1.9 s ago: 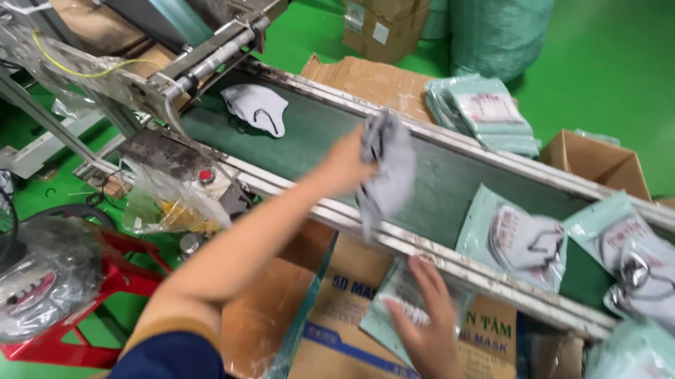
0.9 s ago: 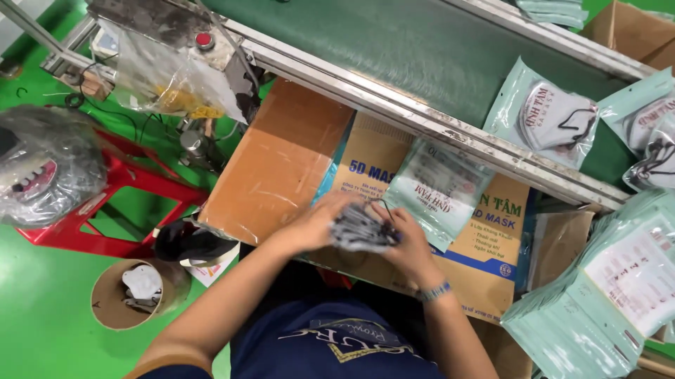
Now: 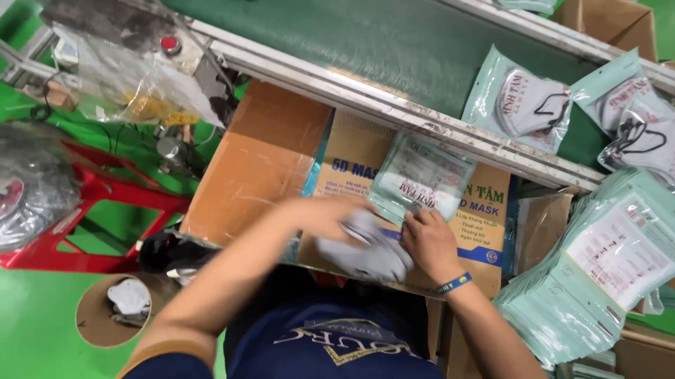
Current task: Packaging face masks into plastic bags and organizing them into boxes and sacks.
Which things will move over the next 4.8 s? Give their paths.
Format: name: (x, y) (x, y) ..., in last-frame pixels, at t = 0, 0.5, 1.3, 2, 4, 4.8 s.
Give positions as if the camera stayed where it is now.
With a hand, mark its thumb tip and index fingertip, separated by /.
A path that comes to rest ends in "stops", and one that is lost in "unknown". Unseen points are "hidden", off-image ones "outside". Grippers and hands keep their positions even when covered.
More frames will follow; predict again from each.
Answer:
stack of grey face masks: (364, 248) (388, 262) (396, 227) (385, 279) (541, 119) (541, 119)
mint plastic mask bag: (422, 181) (429, 184) (383, 230) (385, 268) (531, 116) (531, 116)
stack of grey face masks: hidden hidden hidden hidden (314, 17) (396, 217)
left hand: (356, 249)/(369, 210) (384, 259)/(394, 239) (370, 234)/(386, 237) (377, 254)/(376, 242) (312, 30)/(315, 24) (371, 242)/(398, 150)
right hand: (406, 228)/(407, 218) (417, 199)/(411, 191) (363, 263)/(360, 239) (402, 254)/(399, 248) (472, 235)/(471, 230) (400, 232)/(405, 208)

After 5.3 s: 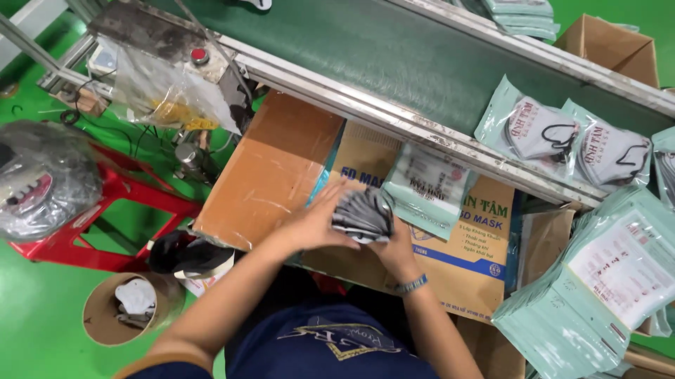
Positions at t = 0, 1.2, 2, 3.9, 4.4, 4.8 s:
stack of grey face masks: (364, 214) (380, 254) (342, 245) (372, 207) (376, 198) (378, 293)
mint plastic mask bag: (427, 187) (427, 187) (410, 185) (462, 230) (411, 190) (371, 291)
left hand: (354, 249)/(359, 191) (358, 263)/(378, 214) (328, 229)/(351, 199) (354, 220)/(367, 207) (367, 205)/(373, 192) (383, 302)/(396, 283)
right hand: (358, 235)/(371, 206) (376, 257)/(383, 236) (393, 226)/(396, 210) (384, 231)/(407, 205) (378, 227)/(382, 197) (363, 305)/(366, 254)

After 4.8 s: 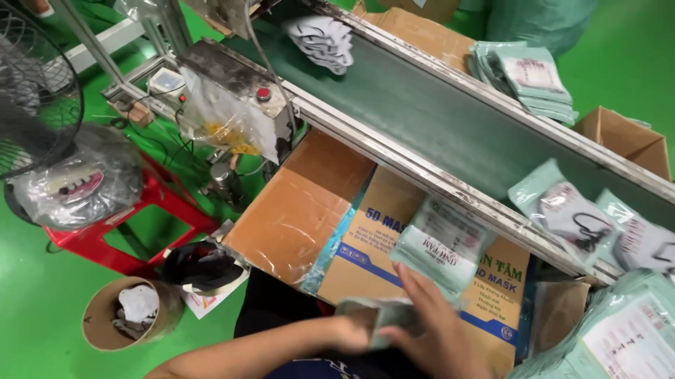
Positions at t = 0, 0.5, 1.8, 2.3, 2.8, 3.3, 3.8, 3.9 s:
stack of grey face masks: (385, 326) (396, 317) (388, 302) (575, 168) stops
mint plastic mask bag: (382, 321) (400, 300) (392, 291) (583, 171) stops
stack of grey face masks: (322, 42) (322, 42) (322, 42) (350, 36) (392, 46) (401, 232) (378, 242) (375, 260)
left hand: (389, 336)/(401, 319) (398, 281)/(408, 235) (394, 269)/(384, 257) (345, 90)/(349, 34) (376, 76)/(382, 56) (372, 260)/(389, 212) (362, 275)/(369, 224) (358, 282)/(368, 235)
right hand: (381, 331)/(390, 280) (419, 291)/(417, 280) (456, 290)/(443, 270) unknown

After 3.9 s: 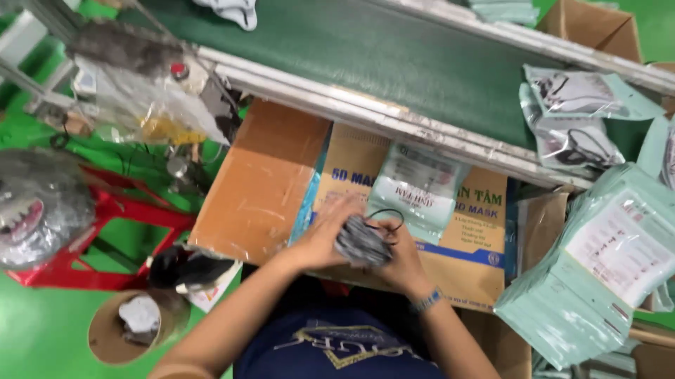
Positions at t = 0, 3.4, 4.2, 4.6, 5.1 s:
stack of grey face masks: (364, 241) outside outside outside hidden
mint plastic mask bag: (419, 189) outside outside outside hidden
pile of bagged masks: hidden outside outside outside (615, 118)
left hand: (358, 256)/(360, 208) outside outside outside (639, 125)/(610, 87)
right hand: (359, 257)/(373, 222) outside outside unknown

